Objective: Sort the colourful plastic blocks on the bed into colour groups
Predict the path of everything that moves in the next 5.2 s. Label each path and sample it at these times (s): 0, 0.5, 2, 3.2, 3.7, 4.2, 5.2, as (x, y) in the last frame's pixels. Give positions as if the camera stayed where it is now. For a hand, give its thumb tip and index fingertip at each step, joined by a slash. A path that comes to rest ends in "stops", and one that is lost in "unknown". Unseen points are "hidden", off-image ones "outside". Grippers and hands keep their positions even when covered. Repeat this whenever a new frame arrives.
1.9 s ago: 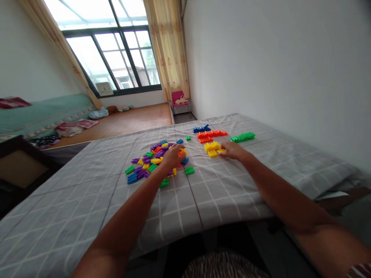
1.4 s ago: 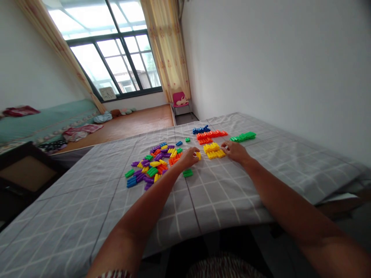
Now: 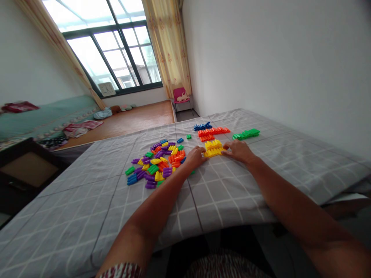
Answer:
yellow plastic block: hidden (173, 152) (183, 149) (200, 149) stops
yellow plastic block: hidden hidden hidden (160, 161) (160, 161) (170, 148) (214, 149)
left hand: (207, 159)/(205, 153) (175, 152)/(176, 150) (161, 154)/(166, 152) (152, 150)/(155, 147) (144, 154)/(149, 152) unknown
right hand: (222, 152)/(225, 149) (222, 145)/(221, 143) (184, 151)/(181, 147) (202, 152)/(199, 148) (163, 162)/(155, 162) (170, 150)/(167, 146) (210, 151)/(209, 150)

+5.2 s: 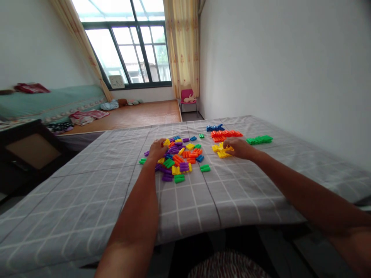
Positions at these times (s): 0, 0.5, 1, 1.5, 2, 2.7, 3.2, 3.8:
orange plastic block: hidden hidden hidden hidden hidden (191, 151) (191, 151) (197, 143)
left hand: (167, 146)/(167, 141) (189, 149)/(191, 140) (193, 147)/(193, 139) (173, 145)/(175, 142) (176, 152)/(179, 148) (174, 160)/(179, 158) (182, 161)/(184, 155) (192, 151)/(192, 147)
right hand: (226, 151)/(225, 149) (216, 145)/(215, 145) (224, 145)/(226, 144) (228, 145)/(230, 147) (188, 171)/(184, 165) (198, 158)/(193, 158) (198, 150)/(196, 149) (197, 149)/(196, 145)

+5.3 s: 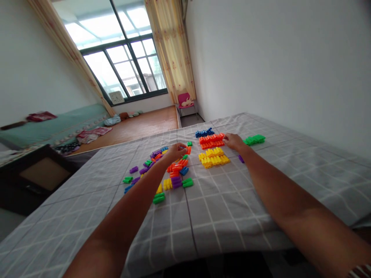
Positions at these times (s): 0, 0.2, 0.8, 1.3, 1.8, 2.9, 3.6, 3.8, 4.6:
orange plastic block: (188, 151) (201, 143) (203, 147) stops
purple plastic block: (177, 182) (177, 182) (177, 182) (177, 182) (177, 182) (188, 170) (260, 153) (256, 156) (258, 157)
purple plastic block: (241, 159) (241, 159) (241, 159) (241, 159) (241, 159) (241, 159) (241, 159) (241, 159) (250, 157)
left hand: (189, 152)/(186, 150) (199, 144)/(197, 144) (201, 144)/(199, 145) (162, 158)/(164, 156) (159, 162)/(163, 158) (190, 176)/(191, 168) (160, 170)/(164, 165) (149, 171)/(152, 164) (132, 171)/(133, 167)
right hand: (224, 141)/(224, 141) (222, 144)/(221, 142) (222, 142)/(220, 140) (219, 138)/(215, 134) (220, 137)/(215, 134) (191, 180)/(187, 166) (261, 154)/(256, 151) (260, 162)/(253, 150) (250, 162)/(247, 153)

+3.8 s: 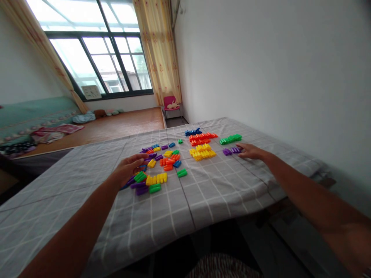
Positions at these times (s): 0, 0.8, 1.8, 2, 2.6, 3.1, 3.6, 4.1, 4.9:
purple plastic block: hidden hidden hidden (150, 163) (206, 136) (222, 151) (231, 146) (232, 152) (232, 152)
left hand: (146, 161)/(147, 157) (125, 166)/(125, 162) (135, 173)/(141, 168) (134, 173)/(140, 170) (135, 171)/(138, 170) (135, 170)/(138, 169) (135, 171)/(137, 170) (135, 170)/(136, 169) (134, 169)/(137, 166)

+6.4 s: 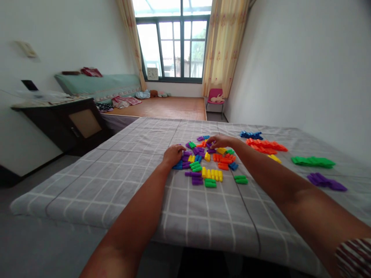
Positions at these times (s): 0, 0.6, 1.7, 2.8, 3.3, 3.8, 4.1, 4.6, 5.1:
purple plastic block: (210, 147) (299, 152) (333, 177) stops
purple plastic block: hidden hidden hidden (196, 149) (199, 146) (251, 145) (325, 151) (331, 176) (333, 177)
purple plastic block: hidden hidden hidden hidden hidden (187, 153) (187, 145) (246, 137) (352, 167)
left hand: (181, 152)/(186, 150) (180, 150)/(183, 149) (180, 150)/(181, 148) (180, 152)/(184, 150) (181, 150)/(186, 148) (187, 154)/(190, 150) (187, 147)/(185, 145) (243, 137)/(233, 129) (336, 163)/(327, 159)
right hand: (210, 149)/(207, 147) (296, 157)/(290, 150) (338, 185)/(323, 172) (198, 151)/(198, 148) (199, 149)/(200, 146) (255, 147)/(252, 144) (328, 155)/(327, 152) (339, 177)/(338, 178) (334, 164)/(327, 162)

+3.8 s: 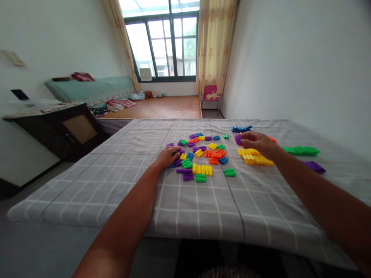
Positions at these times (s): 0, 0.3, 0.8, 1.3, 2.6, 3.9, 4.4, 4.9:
purple plastic block: (239, 140) (308, 140) (316, 164) (317, 164) (321, 165) hidden (319, 172) (319, 172)
purple plastic block: (178, 151) (178, 144) (230, 132) (328, 154) (310, 161) hidden (298, 168) (298, 168)
left hand: (179, 153)/(182, 149) (178, 146)/(177, 144) (228, 132)/(220, 125) (315, 151)/(308, 148) (309, 166)/(298, 155) (177, 147)/(179, 145) (172, 150)/(176, 148) (173, 156)/(177, 150)
right hand: (241, 142)/(239, 139) (310, 144)/(309, 142) (322, 164)/(322, 165) (318, 152)/(312, 151) (322, 158)/(318, 160) (261, 139)/(257, 139) (191, 147)/(188, 145) (185, 147)/(182, 143)

